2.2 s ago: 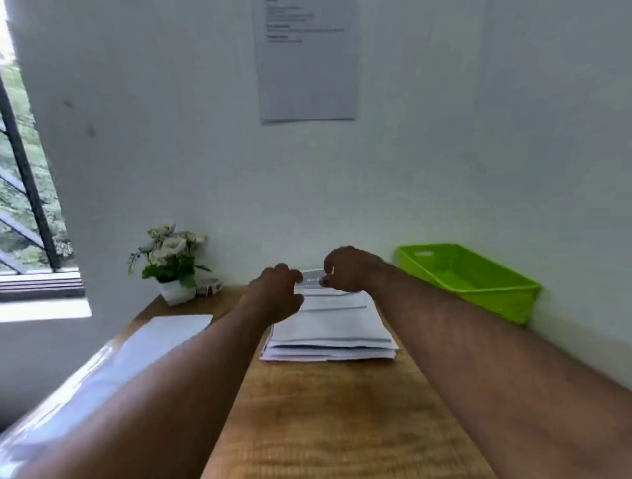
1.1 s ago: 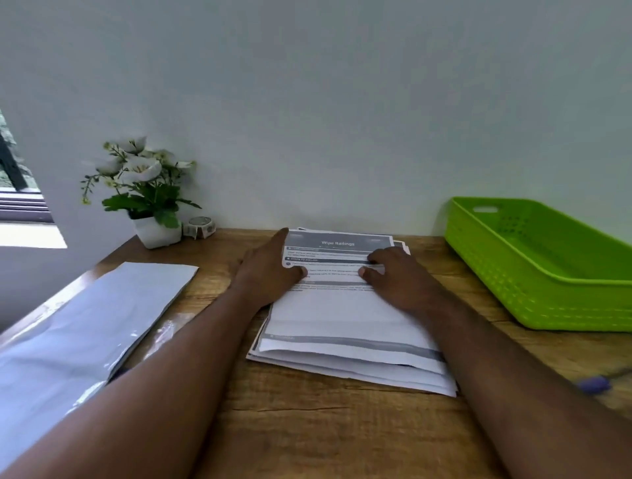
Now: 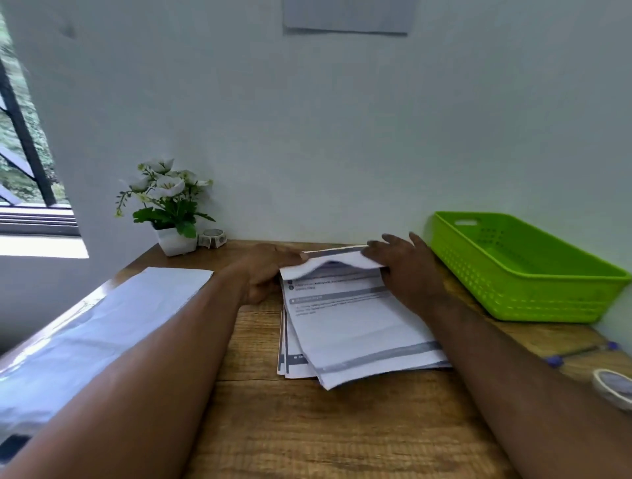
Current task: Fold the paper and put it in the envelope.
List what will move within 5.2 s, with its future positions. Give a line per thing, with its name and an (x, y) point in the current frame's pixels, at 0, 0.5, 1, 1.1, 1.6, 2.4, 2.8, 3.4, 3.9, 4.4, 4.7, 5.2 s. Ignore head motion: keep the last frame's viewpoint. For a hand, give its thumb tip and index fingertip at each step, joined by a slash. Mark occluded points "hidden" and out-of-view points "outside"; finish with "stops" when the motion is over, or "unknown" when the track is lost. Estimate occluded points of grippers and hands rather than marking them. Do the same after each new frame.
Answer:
printed paper sheet: (354, 311) (353, 313) (355, 303) (354, 301) (343, 329) (354, 327) (357, 330) (353, 312) (350, 315) (346, 296) (350, 299) (332, 324)
left hand: (306, 257)/(309, 262) (318, 260)/(324, 242) (331, 259)/(332, 261) (327, 258)/(330, 261) (319, 270)/(321, 272) (336, 287)/(338, 277) (342, 290)/(332, 270) (317, 291)/(303, 269) (318, 301)/(304, 260) (304, 283)/(300, 268) (330, 293)/(309, 287) (325, 301)/(331, 280)
right hand: (385, 266)/(360, 249) (380, 263)/(381, 262) (372, 261)/(372, 256) (369, 259)/(369, 251) (339, 294)/(332, 280) (351, 292)/(355, 280) (351, 296)/(358, 273) (383, 293)/(385, 272) (384, 310)/(378, 269) (393, 284)/(383, 280) (389, 303)/(373, 287) (332, 304)/(321, 285)

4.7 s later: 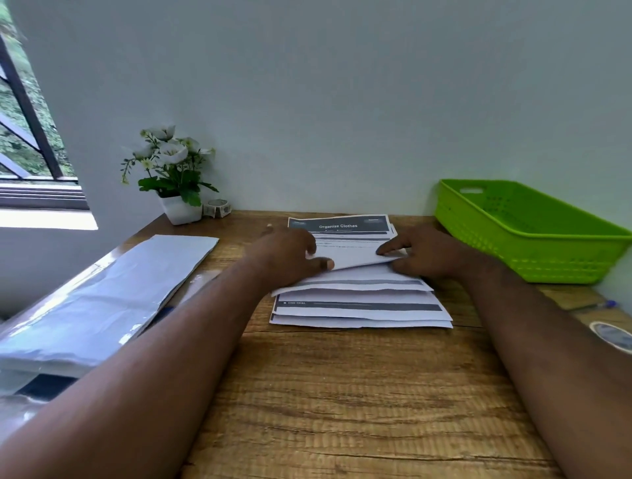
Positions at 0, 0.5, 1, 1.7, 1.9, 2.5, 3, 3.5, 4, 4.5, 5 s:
printed paper sheet: (353, 263) (334, 287) (349, 275) (343, 271) (335, 269) (340, 255) (346, 261) (349, 264) (349, 264) (324, 265) (323, 266)
left hand: (333, 255)/(312, 251) (328, 265)/(334, 246) (327, 264)/(328, 242) (317, 259)/(304, 237) (299, 259)/(285, 238) (285, 258)/(295, 253) (334, 247)/(337, 233) (345, 262)/(341, 243) (344, 261)/(343, 239) (299, 267)/(297, 245) (296, 264)/(292, 245)
right hand: (391, 266)/(376, 252) (335, 267)/(324, 250) (365, 257)/(375, 238) (364, 257)/(372, 238) (369, 259)/(373, 238) (369, 252)/(362, 238) (356, 275)/(357, 263) (341, 204)/(335, 202) (350, 255)/(359, 236) (349, 255)/(360, 238) (353, 257)/(349, 243)

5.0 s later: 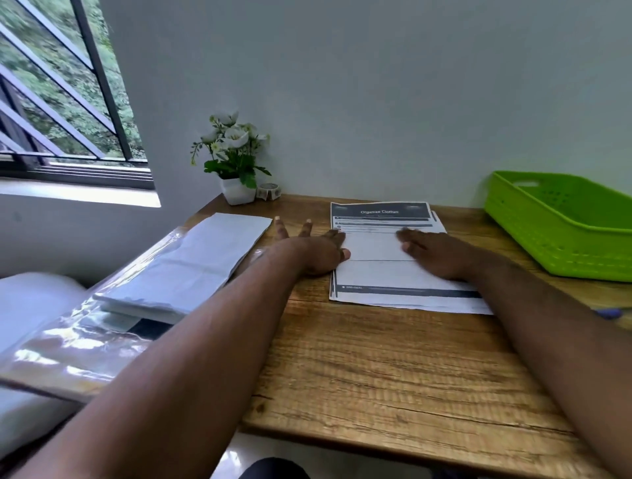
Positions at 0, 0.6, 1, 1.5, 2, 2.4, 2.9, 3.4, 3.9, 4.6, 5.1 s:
printed paper sheet: (375, 248) (367, 245) (374, 241) (383, 231) (383, 231) (383, 231) (383, 231) (383, 231) (383, 231) (396, 241) (401, 238)
white envelope: (196, 257) (186, 258) (287, 142) (373, 106) (365, 187) (359, 181) (348, 180) (344, 187) (366, 178) (320, 183) (304, 187)
left hand: (348, 246)/(342, 228) (260, 228)/(258, 224) (267, 146)/(278, 148) (307, 37)/(314, 35) (342, 156)/(384, 187) (348, 191)/(342, 183) (319, 153)/(366, 165) (341, 156)/(370, 183) unknown
right hand: (402, 242)/(397, 230) (387, 237)/(382, 220) (391, 226)/(387, 208) (390, 197)/(382, 186) (397, 213)/(368, 201) (396, 202)/(393, 207) (377, 225)/(372, 208) (346, 253)/(343, 209) (327, 242)/(350, 164) (414, 223)/(413, 210) (415, 235)/(424, 220)

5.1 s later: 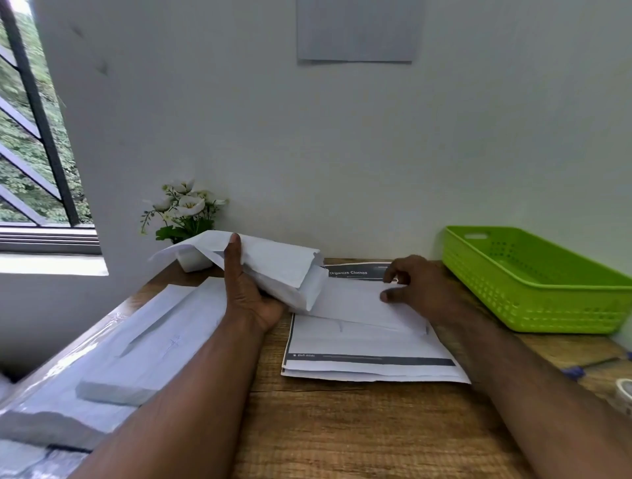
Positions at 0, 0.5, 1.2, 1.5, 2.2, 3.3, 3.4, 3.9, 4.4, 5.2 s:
printed paper sheet: (363, 304) (394, 262) (364, 297) (349, 285) (360, 273) hidden hidden hidden hidden hidden
white envelope: (259, 259) (244, 256) (282, 256) (264, 256) (286, 253) (296, 249) (297, 247) (319, 247) (314, 260) (306, 302)
left hand: (240, 233)/(264, 237) (231, 234)/(249, 234) (279, 238)/(298, 239) (265, 239)/(272, 237) (302, 264)/(299, 252) (328, 269)/(314, 245) (329, 269)/(313, 245) (342, 270)/(335, 252) (305, 257)/(261, 250) (396, 332)/(377, 320)
right hand: (377, 298)/(384, 282) (423, 270)/(421, 261) (360, 267)/(351, 270) (375, 283)/(364, 275) (362, 279)/(370, 271) (361, 283)/(364, 265) (366, 281)/(369, 269) (366, 262)/(362, 259) (383, 261)/(381, 258) (384, 310)/(386, 295)

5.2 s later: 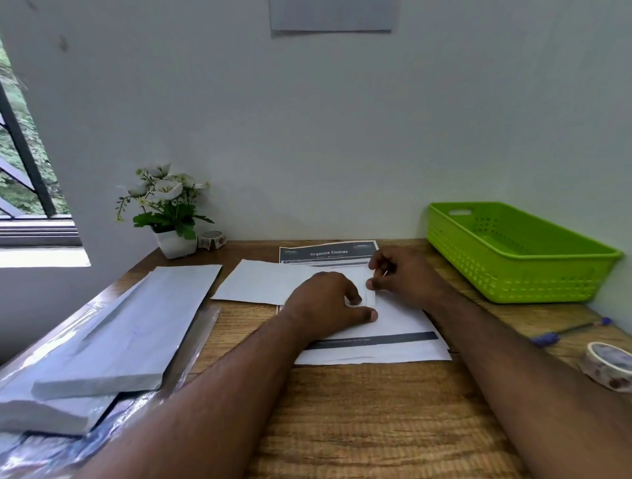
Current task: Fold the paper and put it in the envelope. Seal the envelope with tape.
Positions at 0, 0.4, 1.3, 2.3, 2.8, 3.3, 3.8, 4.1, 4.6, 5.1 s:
white envelope: (288, 282) (285, 285) (329, 220) (359, 282) (352, 291) (359, 303) stops
patterned tape roll: (608, 365) (608, 365) (608, 365) (608, 365) (608, 365) (608, 365) (592, 356) (430, 268) (328, 264) (325, 263)
left hand: (377, 308)/(360, 297) (360, 280)/(376, 273) (341, 242)/(340, 206) (363, 297)/(365, 279) (372, 301)/(320, 271) (399, 302)/(371, 255) (463, 331)/(463, 297) (411, 302)/(429, 245) (331, 285)/(332, 266) (321, 282)/(319, 275)
right hand: (367, 288)/(369, 273) (369, 291)/(362, 285) (404, 224)/(402, 222) (362, 278)/(380, 260) (373, 294)/(391, 268) (425, 282)/(426, 285) (593, 375)/(588, 343) (437, 282)/(429, 265) (342, 252)/(336, 247) (337, 256)/(335, 250)

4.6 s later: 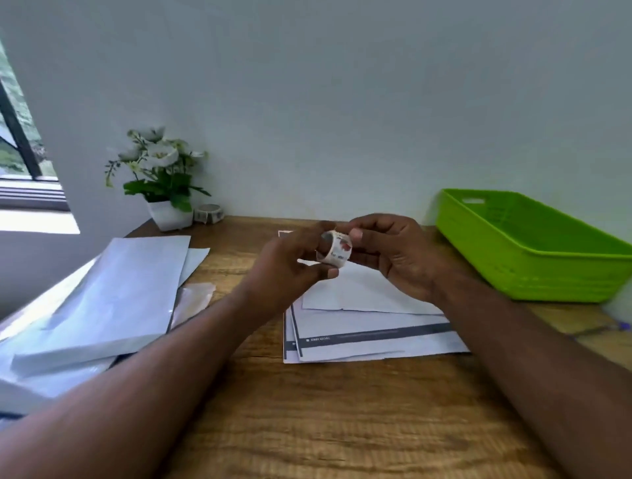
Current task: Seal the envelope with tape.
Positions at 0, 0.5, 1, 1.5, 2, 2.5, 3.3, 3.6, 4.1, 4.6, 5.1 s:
patterned tape roll: (335, 248) (332, 247) (328, 243) (262, 242) (253, 252) (242, 262) stops
small piece of patterned tape: hidden hidden (345, 236) (356, 238) (357, 244) (360, 263) (334, 255) (330, 265) (324, 246) (336, 242) (322, 258)
left hand: (336, 270)/(338, 250) (325, 266)/(325, 258) (329, 261)/(323, 251) (278, 247)/(262, 259) (284, 236)/(272, 216) (330, 273)/(324, 229) (322, 254)/(319, 228) (325, 260)/(324, 267) (312, 247)/(317, 251) (318, 254)/(319, 259) (324, 284)/(312, 222)
right hand: (352, 236)/(344, 229) (346, 240)/(343, 232) (351, 231)/(350, 232) (359, 231)/(363, 229) (353, 249)/(355, 223) (363, 267)/(360, 251) (342, 256)/(347, 224) (337, 267)/(335, 224) (332, 247)/(334, 248) (345, 236)/(340, 230) (324, 255)/(328, 240)

